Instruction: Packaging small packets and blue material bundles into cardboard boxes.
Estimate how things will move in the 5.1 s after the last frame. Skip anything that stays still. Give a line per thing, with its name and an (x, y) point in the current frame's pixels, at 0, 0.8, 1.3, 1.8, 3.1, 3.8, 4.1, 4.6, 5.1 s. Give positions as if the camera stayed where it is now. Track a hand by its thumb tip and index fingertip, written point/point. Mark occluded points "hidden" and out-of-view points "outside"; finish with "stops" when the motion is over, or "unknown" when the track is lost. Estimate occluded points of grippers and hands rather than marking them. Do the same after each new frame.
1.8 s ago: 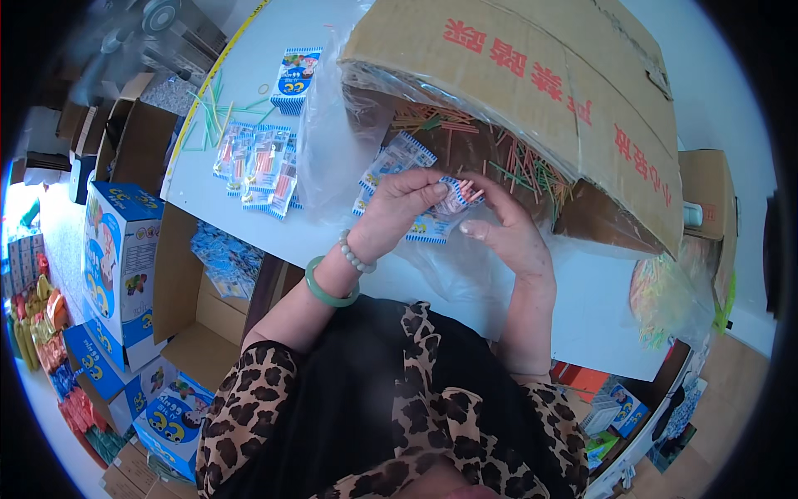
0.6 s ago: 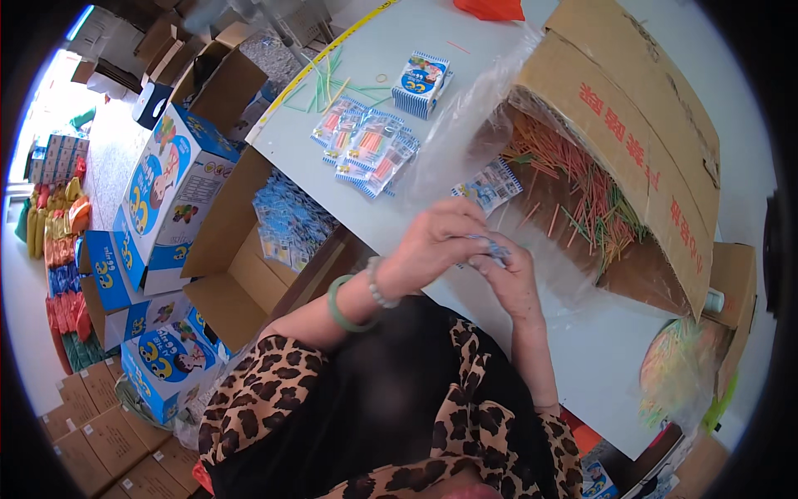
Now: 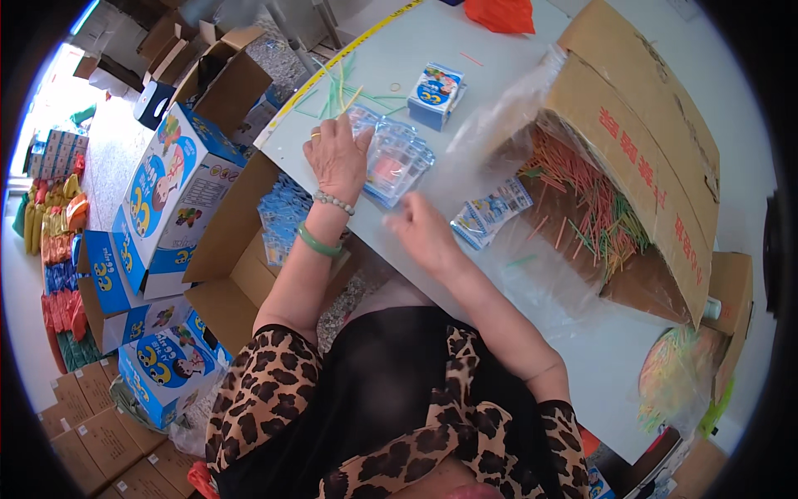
stack of filled blue candy packets: (389, 157) (378, 163) (371, 178) (365, 184) (263, 248) (277, 240) (278, 237) (266, 240) (277, 239)
left hand: (369, 135)/(352, 129) (381, 162)/(372, 147) (379, 203)/(368, 151) (376, 220)/(374, 177) (280, 266)/(279, 238) (279, 248)/(282, 224) (280, 244)/(277, 218) (262, 242)/(256, 233) (275, 246)/(272, 236)
right hand: (393, 220)/(406, 204) (391, 185)/(426, 172) (396, 209)/(411, 169) (391, 219)/(395, 174) (282, 268)/(287, 239) (290, 265)/(293, 247) (284, 259)/(296, 240) (274, 254)/(283, 241) (276, 253)/(278, 242)

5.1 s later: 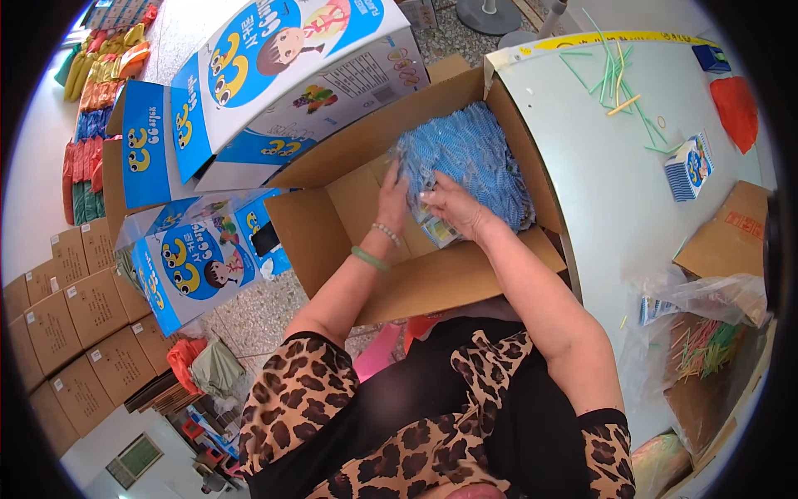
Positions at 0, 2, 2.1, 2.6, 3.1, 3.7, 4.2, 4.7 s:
blue and white candy packet: hidden hidden hidden hidden (675, 287) (679, 295) (663, 315) (648, 332)
left hand: (403, 176)/(399, 160) (394, 173)/(392, 170) (397, 174)/(392, 168) (409, 166)/(399, 154) (381, 158)/(378, 148) (669, 307)/(684, 293) (663, 308)/(665, 303) (645, 328)/(646, 312)
right hand: (419, 196)/(417, 177) (508, 260)/(503, 241) (510, 260)/(504, 240) (524, 273)/(519, 253) (622, 335)/(625, 318) (672, 292)/(672, 290) (715, 281)/(727, 274) (716, 296)/(734, 297)

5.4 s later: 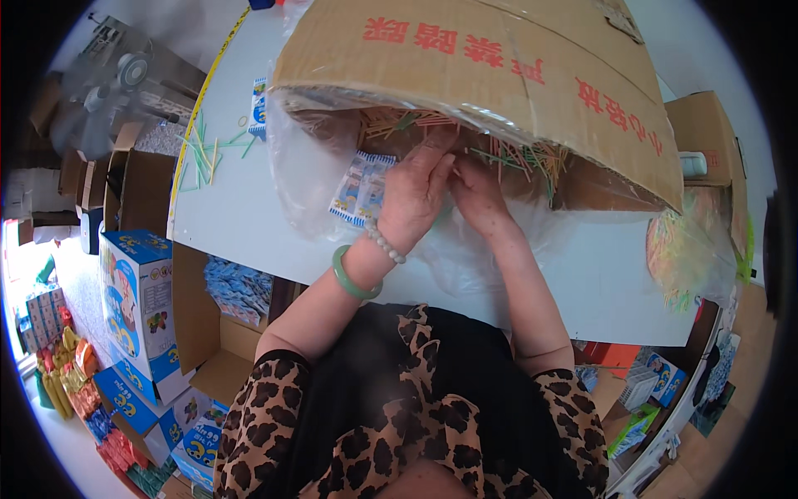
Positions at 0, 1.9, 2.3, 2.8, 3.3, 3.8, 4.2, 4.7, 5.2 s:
blue and white candy packet: hidden (405, 203) (390, 198) (419, 184) (404, 222) (406, 199) (424, 209) (424, 210) (432, 213)
bunch of pink candy straws: hidden (479, 158) (457, 180) (460, 172) (445, 220) (467, 209) (455, 218) (460, 170) (460, 178)
left hand: (450, 168)/(450, 135) (400, 189)/(401, 181) (378, 181)/(373, 183) (368, 173)/(355, 184) (416, 224)/(409, 200) (408, 202)/(409, 201) (408, 206)/(401, 202) (423, 214)/(412, 213) (430, 218)/(421, 219)
right hand: (442, 171)/(439, 158) (465, 157)/(469, 152) (429, 186)/(431, 185) (434, 182)/(438, 182) (423, 220)/(429, 214) (440, 210)/(445, 195) (445, 211)/(450, 205) (480, 143)/(467, 136) (480, 153)/(468, 153)

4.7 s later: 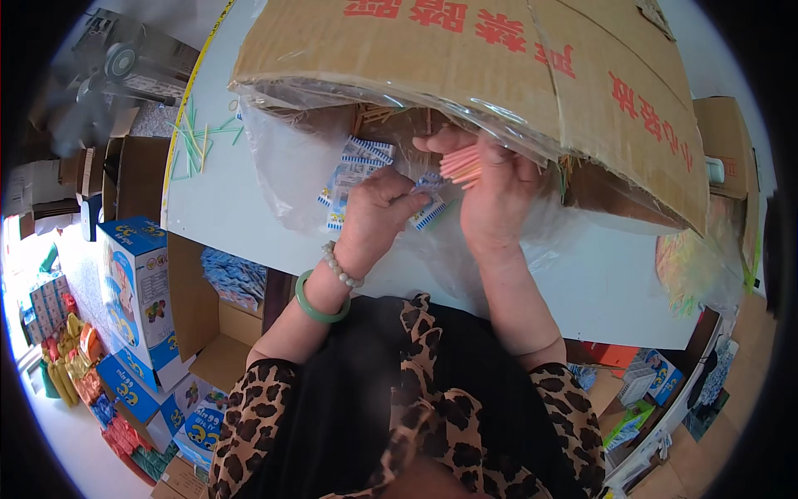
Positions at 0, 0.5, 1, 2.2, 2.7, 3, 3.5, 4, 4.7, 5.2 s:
blue and white candy packet: (426, 202) (436, 207) (442, 209) (427, 197) (426, 195) (441, 205) (440, 205) (423, 191) (323, 238) (264, 199)
bunch of pink candy straws: (466, 163) (466, 173) (459, 180) (485, 166) (490, 169) (462, 168) (457, 187) (434, 189) hidden hidden
left hand: (425, 205)/(414, 204) (433, 211)/(423, 211) (438, 203)/(438, 206) (416, 200)/(413, 202) (417, 199)/(413, 200) (432, 204)/(429, 204) (433, 202)/(434, 198) (411, 192)/(427, 187) (308, 234)/(312, 236) (316, 234)/(303, 222)
right hand: (491, 134)/(476, 124) (490, 147)/(477, 144) (473, 153)/(474, 151) (466, 155)/(468, 151) (497, 146)/(490, 139) (475, 144)/(474, 137) (473, 157)/(467, 166) (437, 206)/(444, 170) (374, 230)/(384, 223) (395, 180)/(409, 185)

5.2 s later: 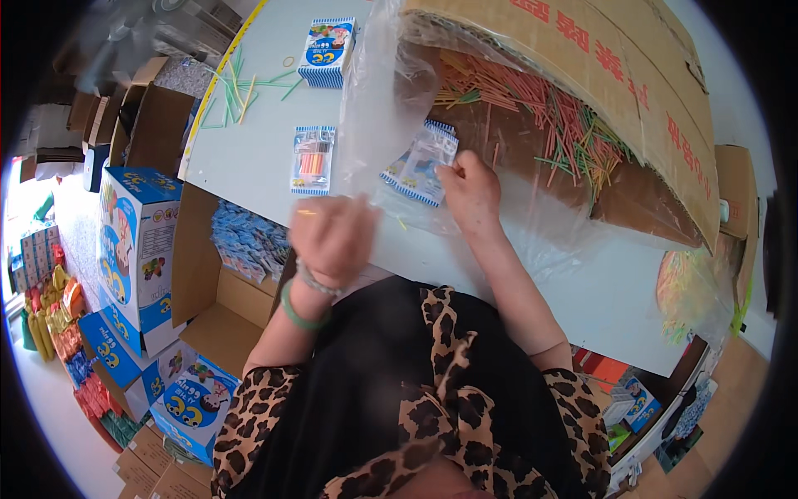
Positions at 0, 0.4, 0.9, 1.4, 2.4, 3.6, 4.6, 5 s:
blue and white candy packet: (426, 162) (451, 170) (455, 168) (464, 167) (479, 152) (474, 160) (483, 160) (446, 205)
bunch of pink candy straws: hidden hidden hidden (518, 126) hidden (512, 153) (496, 152) hidden
left hand: (366, 202)/(359, 187) (448, 167)/(446, 164) (454, 167)/(457, 163) (460, 165)/(460, 158) (468, 145)/(480, 137) (467, 161)/(456, 161) (470, 150)/(484, 147) (444, 213)/(457, 194)
right hand: (441, 168)/(452, 175) (474, 161)/(470, 161) (516, 87)/(532, 60) (522, 134)/(529, 119) (496, 142)/(496, 133) (515, 153)/(507, 145) (490, 171)/(491, 138) (454, 213)/(452, 196)

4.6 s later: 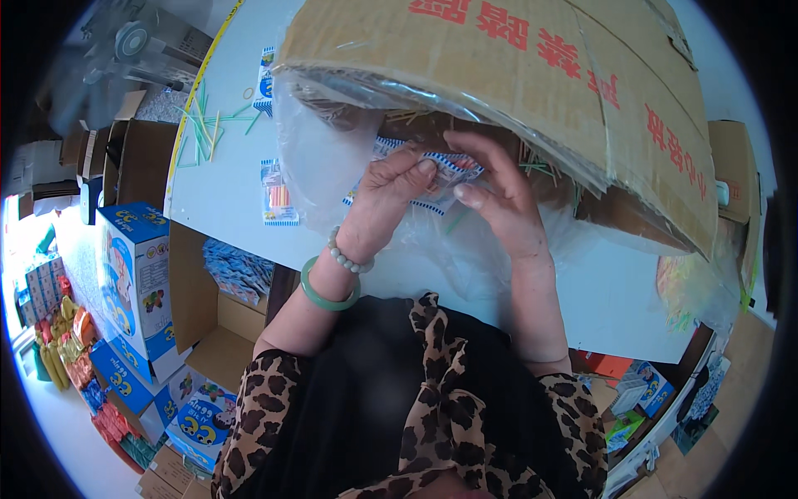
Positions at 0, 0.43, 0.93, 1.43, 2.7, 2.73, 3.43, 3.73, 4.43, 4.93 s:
blue and white candy packet: (446, 175) (412, 226) (362, 251) (287, 210) (275, 213) stops
blue and white candy packet: hidden (391, 169) (391, 169) (386, 174) (419, 162) (422, 164) (458, 233) (444, 240) (446, 241) (491, 173)
bunch of pink candy straws: hidden hidden hidden hidden hidden hidden (506, 117) (490, 122) (509, 113) (470, 126)
left hand: (429, 167)/(446, 160) (408, 237)/(418, 218) (362, 260)/(360, 251) (279, 179)/(265, 156) (422, 169)/(425, 153) (424, 170)/(429, 154) (446, 234)/(450, 232) (427, 243)/(431, 239) (430, 243)/(431, 240) (469, 177)/(469, 162)
right hand: (454, 186)/(454, 150) (421, 234)/(417, 217) (376, 252)/(383, 242) (396, 172)/(422, 161) (470, 122)/(468, 104) (474, 119)/(472, 99) (507, 109)/(513, 85) (509, 138)/(515, 116) (504, 125)/(504, 120) (470, 138)/(470, 117)

